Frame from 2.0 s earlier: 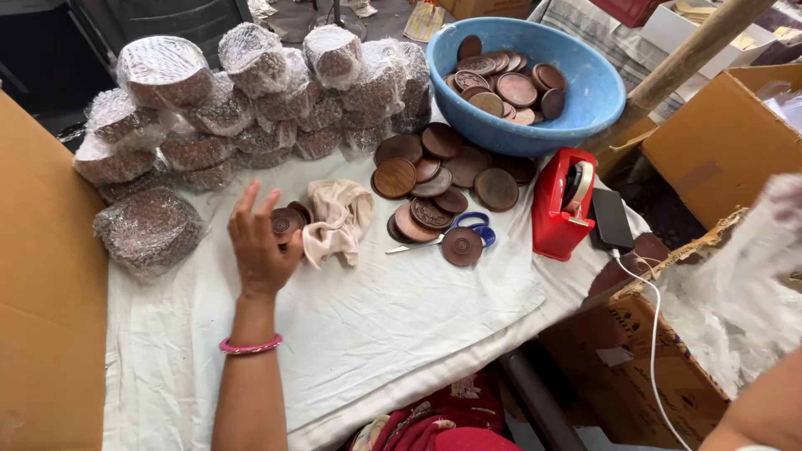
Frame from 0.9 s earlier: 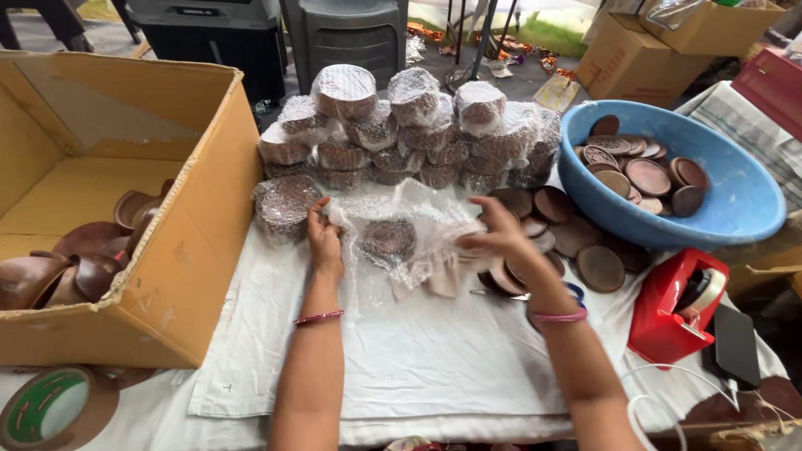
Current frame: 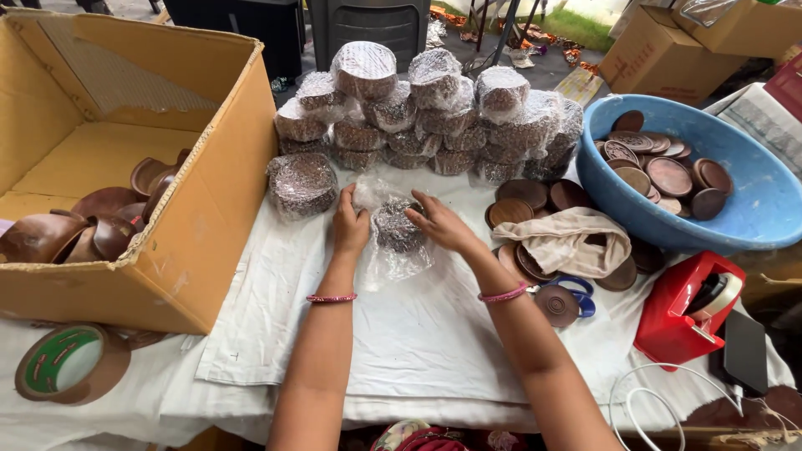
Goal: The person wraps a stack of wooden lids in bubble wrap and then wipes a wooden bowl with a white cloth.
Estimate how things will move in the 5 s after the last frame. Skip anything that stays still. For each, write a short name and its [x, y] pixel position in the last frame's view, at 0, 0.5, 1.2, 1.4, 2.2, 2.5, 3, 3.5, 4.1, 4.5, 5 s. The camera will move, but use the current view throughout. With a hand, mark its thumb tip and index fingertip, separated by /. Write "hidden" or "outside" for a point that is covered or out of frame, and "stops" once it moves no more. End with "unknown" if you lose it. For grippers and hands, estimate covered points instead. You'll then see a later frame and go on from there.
stack of round wooden lids: [399, 224] [399, 224] [412, 227] [417, 227] [414, 228] [414, 225] [438, 196] [429, 231] stops
sheet of bubble wrap: [396, 234] [405, 232] [406, 227] [413, 227] [413, 224] [413, 223] [441, 197] [428, 235] [417, 245] [416, 247] [417, 235]
left hand: [364, 205]/[356, 183] [380, 218]/[371, 191] [352, 209]/[352, 190] [390, 209]/[385, 187] [413, 261]/[393, 199] [414, 257]/[391, 197] [438, 236]/[406, 169] [414, 220]/[407, 202] [399, 220]/[387, 201] [390, 269]/[389, 267] [391, 267]/[390, 262]
right hand: [408, 214]/[415, 190] [418, 222]/[421, 198] [406, 263]/[421, 192] [406, 259]/[425, 191] [416, 259]/[438, 199] [416, 263]/[439, 195] [446, 215]/[472, 189] [433, 223]/[453, 215] [449, 235]/[452, 218] [436, 285]/[440, 279] [427, 273]/[433, 265]

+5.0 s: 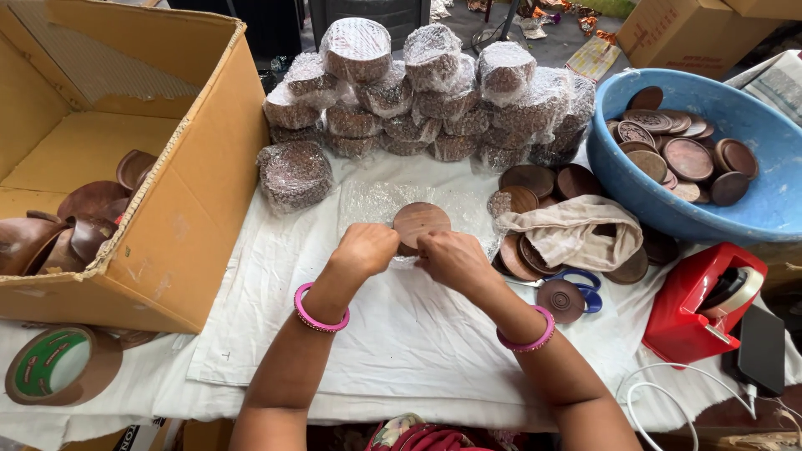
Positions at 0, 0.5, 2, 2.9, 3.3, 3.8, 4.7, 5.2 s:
stack of round wooden lids: [421, 227] [421, 227] [416, 244] [415, 242] [413, 243] stops
sheet of bubble wrap: [407, 225] [411, 223] [420, 249] [431, 240] [425, 241] [413, 249] [414, 252] [409, 247]
left hand: [383, 258]/[381, 252] [366, 241]/[370, 236] [413, 228]/[402, 215] [412, 232]/[424, 225] [412, 236]/[424, 230] [408, 239]/[409, 199] [412, 235]/[420, 225] [410, 236]/[412, 221]
right hand: [418, 266]/[425, 256] [424, 246]/[431, 246] [426, 238]/[432, 204] [469, 202]/[488, 177] [455, 199]/[461, 180] [408, 225]/[414, 203] [450, 287]/[443, 280] [410, 236]/[410, 230]

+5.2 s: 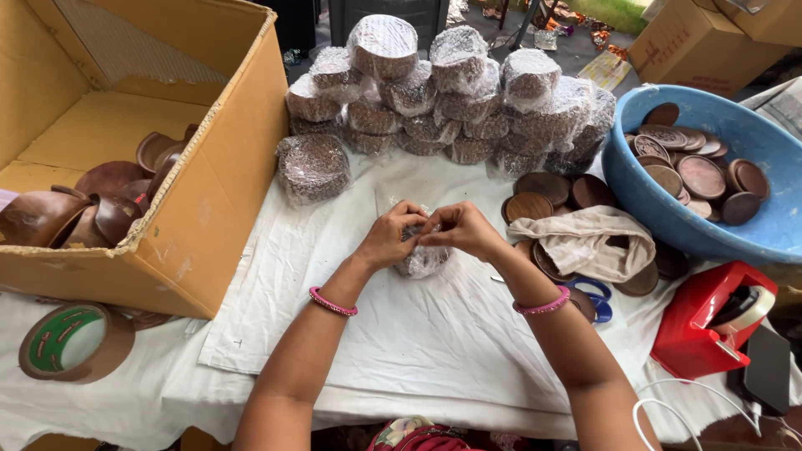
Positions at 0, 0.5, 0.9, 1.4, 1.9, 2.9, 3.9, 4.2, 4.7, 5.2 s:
sheet of bubble wrap: [424, 251] [422, 242] [417, 246] [415, 245] [423, 246] [428, 240] [423, 243] [424, 244] [420, 253] [425, 234]
left hand: [425, 239]/[427, 225] [420, 234]/[428, 216] [426, 235]/[422, 222] [422, 235]/[426, 226] [424, 237]/[422, 220] [421, 241]/[417, 234] [423, 234]/[398, 209] [424, 244]/[409, 222] [419, 239]/[416, 229] [420, 228]/[408, 220]
right hand: [425, 239]/[425, 233] [432, 201]/[433, 204] [426, 274]/[410, 254] [421, 274]/[414, 263] [434, 245]/[439, 215] [440, 220]/[444, 216] [416, 222]/[429, 209] [446, 197]/[450, 207] [442, 213]/[443, 217] [455, 196]/[451, 200]

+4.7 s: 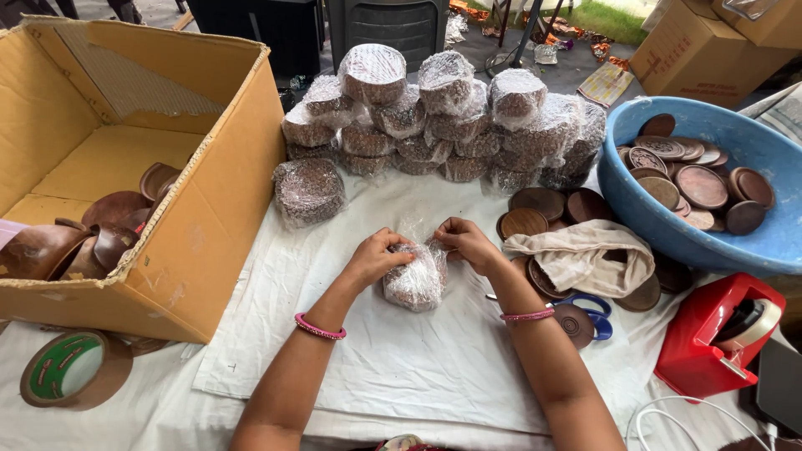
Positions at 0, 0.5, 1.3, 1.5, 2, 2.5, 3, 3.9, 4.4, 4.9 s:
stack of round wooden lids: [414, 281] [418, 264] [416, 270] [412, 269] [414, 266] [415, 265] stops
sheet of bubble wrap: [415, 272] [418, 253] stops
left hand: [412, 258]/[410, 248] [413, 247]/[402, 239] [407, 249]/[408, 238] [405, 248]/[407, 238] [408, 243]/[407, 238] [418, 260]/[414, 241] [413, 251]/[412, 241] [410, 274]/[409, 266] [416, 267]/[410, 253] [416, 266]/[418, 256]
right hand: [435, 232]/[438, 236] [444, 216]/[440, 219] [418, 243]/[412, 236] [416, 242]/[411, 240] [414, 240]/[407, 230] [424, 244]/[412, 234] [421, 271]/[420, 251] [426, 266]/[423, 259] [431, 265]/[424, 254] [436, 252]/[425, 251]

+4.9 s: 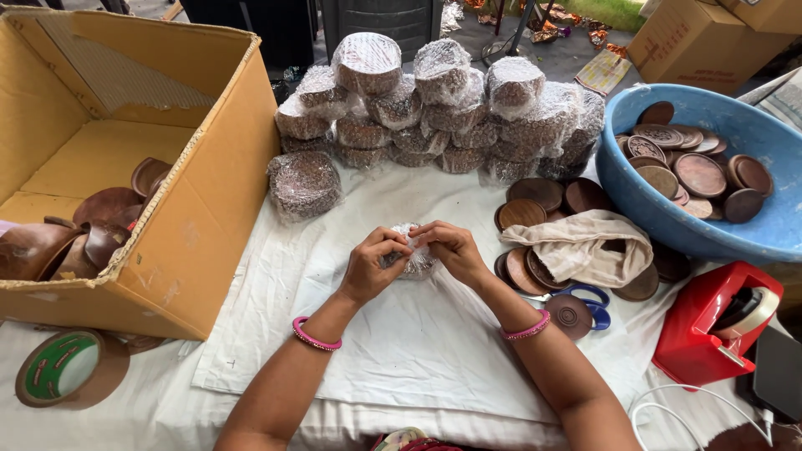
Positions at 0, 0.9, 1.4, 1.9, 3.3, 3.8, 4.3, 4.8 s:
left hand: [407, 259]/[409, 249] [408, 261]/[408, 254] [407, 259]/[397, 243] [416, 283]/[419, 247] [415, 267]/[407, 231] stops
right hand: [428, 244]/[417, 244] [419, 238]/[417, 228] [425, 260]/[412, 252] [449, 293]/[433, 275] [773, 346]/[760, 347] [717, 362]/[703, 369] [710, 358]/[698, 366] [567, 302]/[562, 304]

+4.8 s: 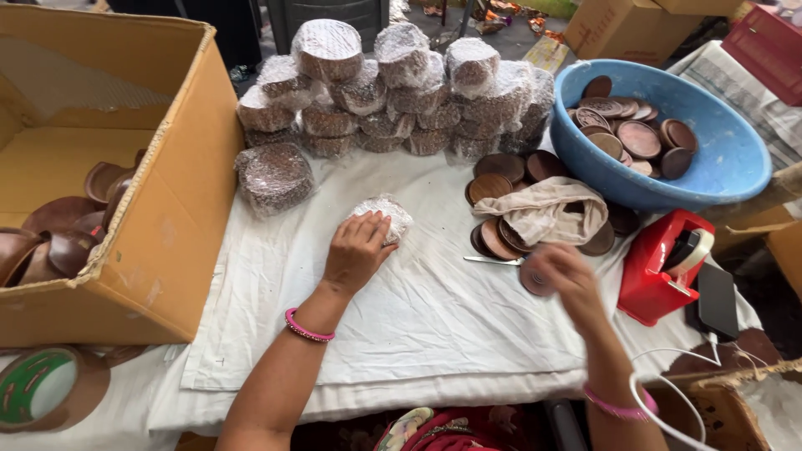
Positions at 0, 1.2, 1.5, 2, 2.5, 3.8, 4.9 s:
left hand: [394, 248]/[387, 219] [392, 247]/[386, 224] [394, 249]/[387, 223] [395, 250]/[382, 224] [396, 247]/[384, 218] [399, 250]/[389, 203] [349, 207]/[371, 208]
right hand: [539, 262]/[535, 265] [386, 213]/[391, 225] [388, 217]/[398, 232] [388, 217]/[397, 237] [389, 224]/[405, 245] [417, 220]/[408, 212] [394, 268]/[392, 200]

